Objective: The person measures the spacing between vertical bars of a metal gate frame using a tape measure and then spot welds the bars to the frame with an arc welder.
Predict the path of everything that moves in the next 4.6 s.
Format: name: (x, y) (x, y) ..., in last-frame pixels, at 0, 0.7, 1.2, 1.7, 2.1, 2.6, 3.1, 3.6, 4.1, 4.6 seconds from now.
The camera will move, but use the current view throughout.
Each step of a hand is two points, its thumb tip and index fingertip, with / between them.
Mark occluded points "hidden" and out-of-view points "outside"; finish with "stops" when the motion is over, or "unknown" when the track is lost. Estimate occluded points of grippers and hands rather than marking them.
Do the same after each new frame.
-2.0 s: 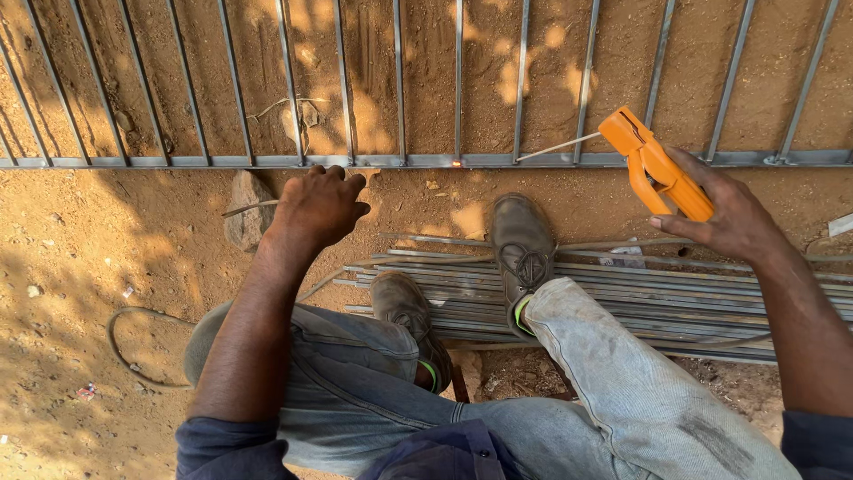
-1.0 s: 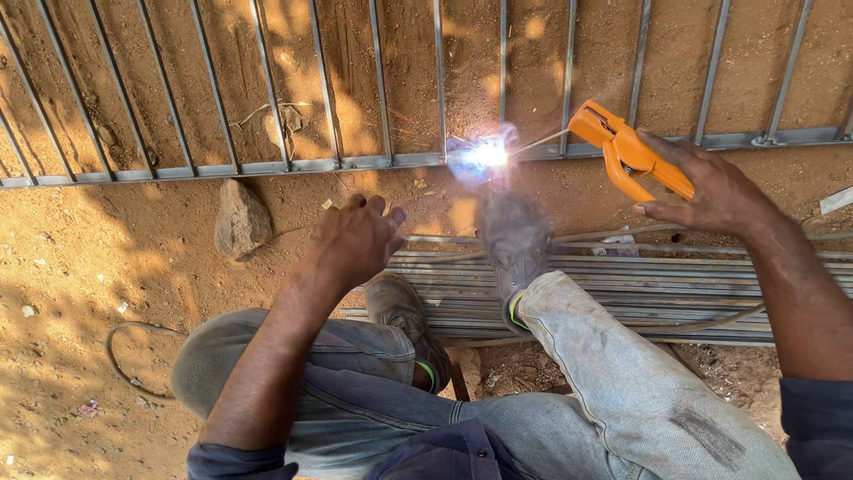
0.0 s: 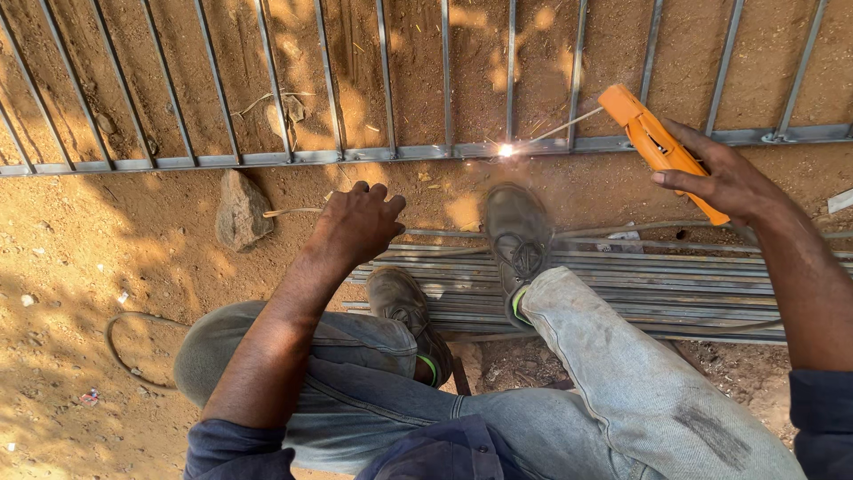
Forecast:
orange welding electrode holder: (660, 149) (617, 122) (602, 105) (605, 96) (616, 96) (637, 108) (645, 112) (704, 139) (693, 144) (690, 149)
left hand: (402, 230)/(395, 205) (404, 232)/(397, 209) (407, 232)/(399, 207) (406, 233)/(399, 207) (406, 233)/(399, 209) (408, 232)/(400, 206) (414, 221)/(408, 194) (413, 214)/(404, 188) stops
right hand: (652, 183)/(667, 122) (639, 188)/(644, 103) (625, 168)/(619, 81) (625, 153)/(620, 76) (634, 152)/(636, 76) (643, 159)/(644, 87) (652, 162)/(659, 93) (702, 205)/(727, 130) (691, 211)/(716, 132) (689, 218)/(714, 138)

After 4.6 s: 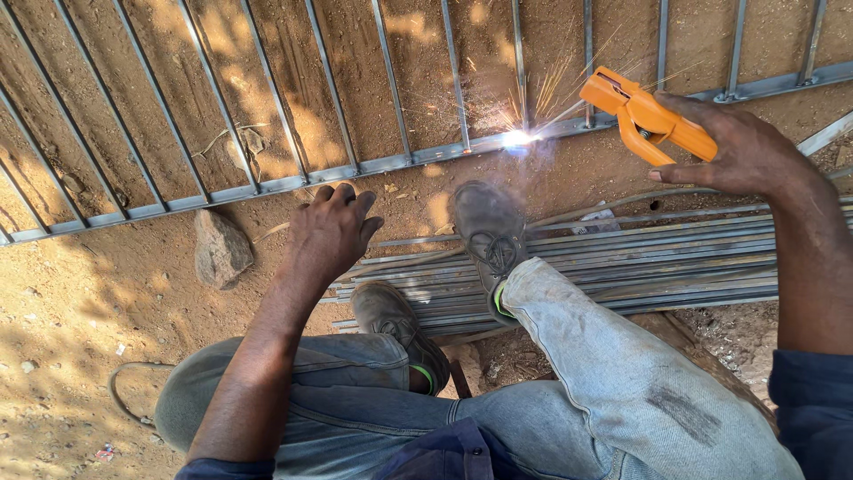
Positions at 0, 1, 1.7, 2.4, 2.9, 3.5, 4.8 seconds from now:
orange welding electrode holder: (646, 115) (642, 123) (644, 122) (636, 94) (614, 93) (606, 98) (621, 99)
right hand: (655, 184)/(669, 100) (659, 200)/(662, 103) (658, 196)/(664, 104) (648, 147)/(658, 78) (634, 152)/(638, 70) (629, 161)/(630, 76) (636, 158)/(640, 83)

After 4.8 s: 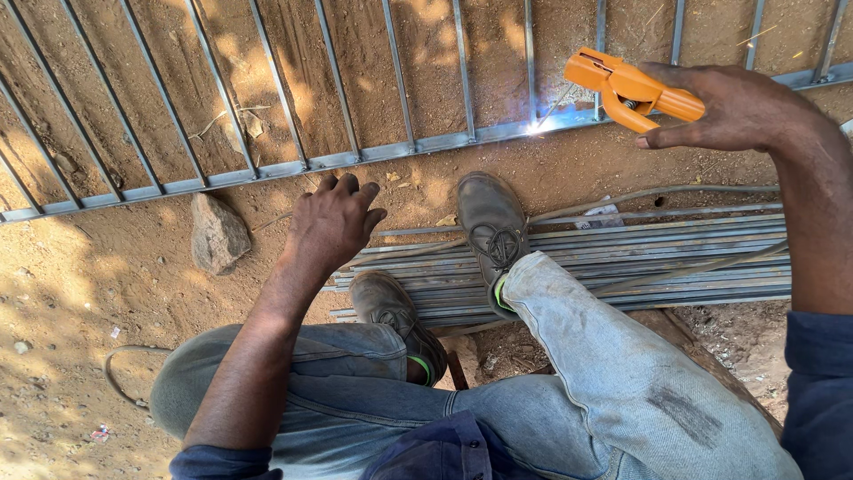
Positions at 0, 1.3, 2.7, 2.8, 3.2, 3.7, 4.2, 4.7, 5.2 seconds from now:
orange welding electrode holder: (632, 88) (641, 103) (587, 39) (595, 60) (776, 364) hidden outside outside hidden
left hand: (383, 215)/(370, 192) (389, 217)/(377, 195) (353, 299)/(361, 291) (372, 286)/(371, 289) outside/(196, 465) outside outside outside outside
right hand: (645, 149)/(651, 72) (651, 161)/(660, 95) (548, 76)/(561, 71) (554, 101)/(566, 94) (636, 360)/(659, 367) outside outside outside unknown

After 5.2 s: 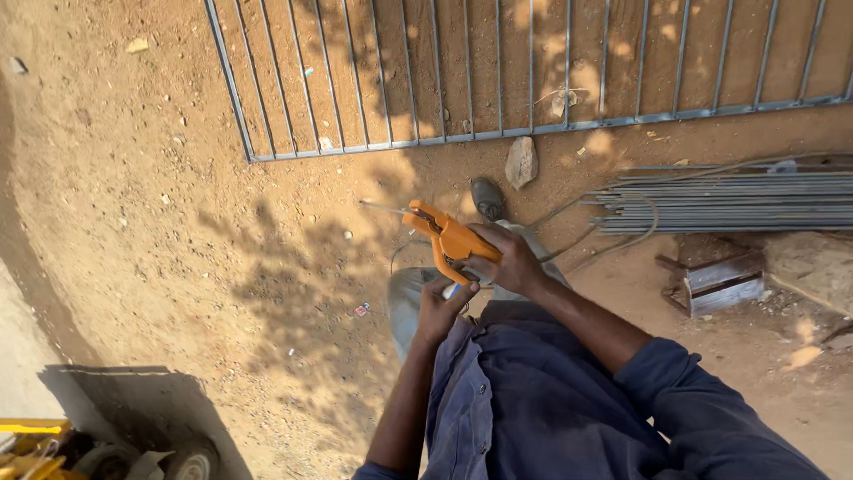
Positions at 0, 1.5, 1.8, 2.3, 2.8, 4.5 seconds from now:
orange welding electrode holder: (450, 237) (583, 53) (608, 15) (623, 5) (574, 35) (699, 101)
tape measure: (453, 291) (528, 90) (544, 63) (549, 51) (517, 62) outside
small metal stool: (720, 281) (720, 281) (713, 271) (683, 227) (540, 198) hidden
left hand: (476, 287)/(475, 280) (536, 101)/(538, 99) (546, 64)/(544, 65) (553, 47)/(552, 46) (527, 65)/(526, 64) outside
right hand: (466, 261)/(467, 224) (746, 153)/(738, 154) (732, 161)/(727, 162) (705, 198)/(705, 199) (627, 182)/(631, 179) (696, 125)/(714, 110)

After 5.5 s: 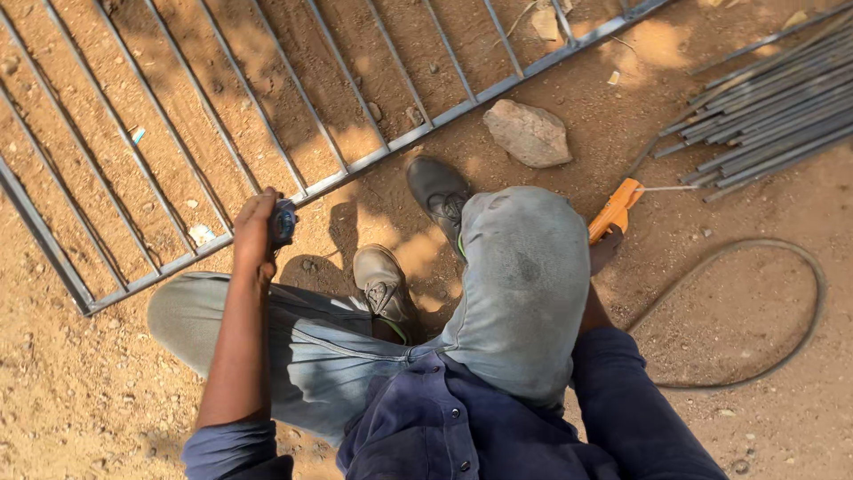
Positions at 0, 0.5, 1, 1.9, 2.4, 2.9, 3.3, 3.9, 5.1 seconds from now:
orange welding electrode holder: (614, 212) (539, 258) stops
tape measure: (281, 221) (404, 218) (426, 225) (291, 251) (299, 253) (326, 253) (325, 254) (325, 253) (263, 264)
left hand: (270, 189)/(282, 195) (418, 217)/(415, 202) (436, 236)/(423, 195) (306, 250)/(300, 246) (313, 252)/(306, 249) (337, 251)/(331, 247) (335, 251)/(329, 248) (336, 250)/(330, 248) (279, 261)/(275, 259)
right hand: (549, 223)/(586, 213) (461, 227)/(454, 205) (448, 218)/(436, 199) (614, 127)/(608, 129) (415, 289)/(414, 282) (428, 290)/(429, 284) (429, 287)/(428, 280) (430, 287)/(431, 281) (423, 277)/(424, 274)

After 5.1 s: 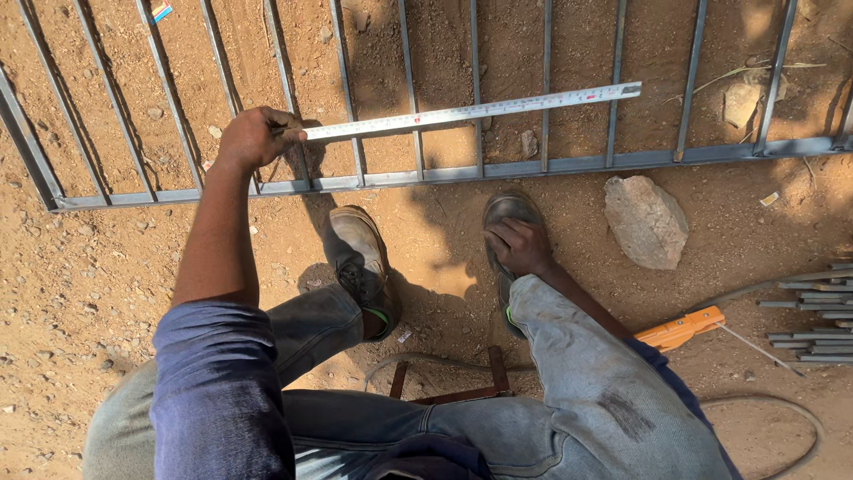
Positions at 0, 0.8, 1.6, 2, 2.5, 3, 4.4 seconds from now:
tape measure: (280, 135) (272, 138) (279, 141) (268, 138) (405, 123) (463, 127) (483, 116)
left hand: (305, 139)/(297, 132) (289, 136)/(283, 129) (293, 141)/(283, 134) (285, 137)/(281, 128) (427, 130)/(406, 121) (478, 130)/(470, 125) (490, 115)/(485, 113)
right hand: (487, 233)/(489, 230) (547, 131)/(561, 102) (534, 141)/(544, 116) (532, 148)/(544, 122) (525, 159)/(539, 142) (530, 161)/(546, 144) (670, 151)/(696, 141)

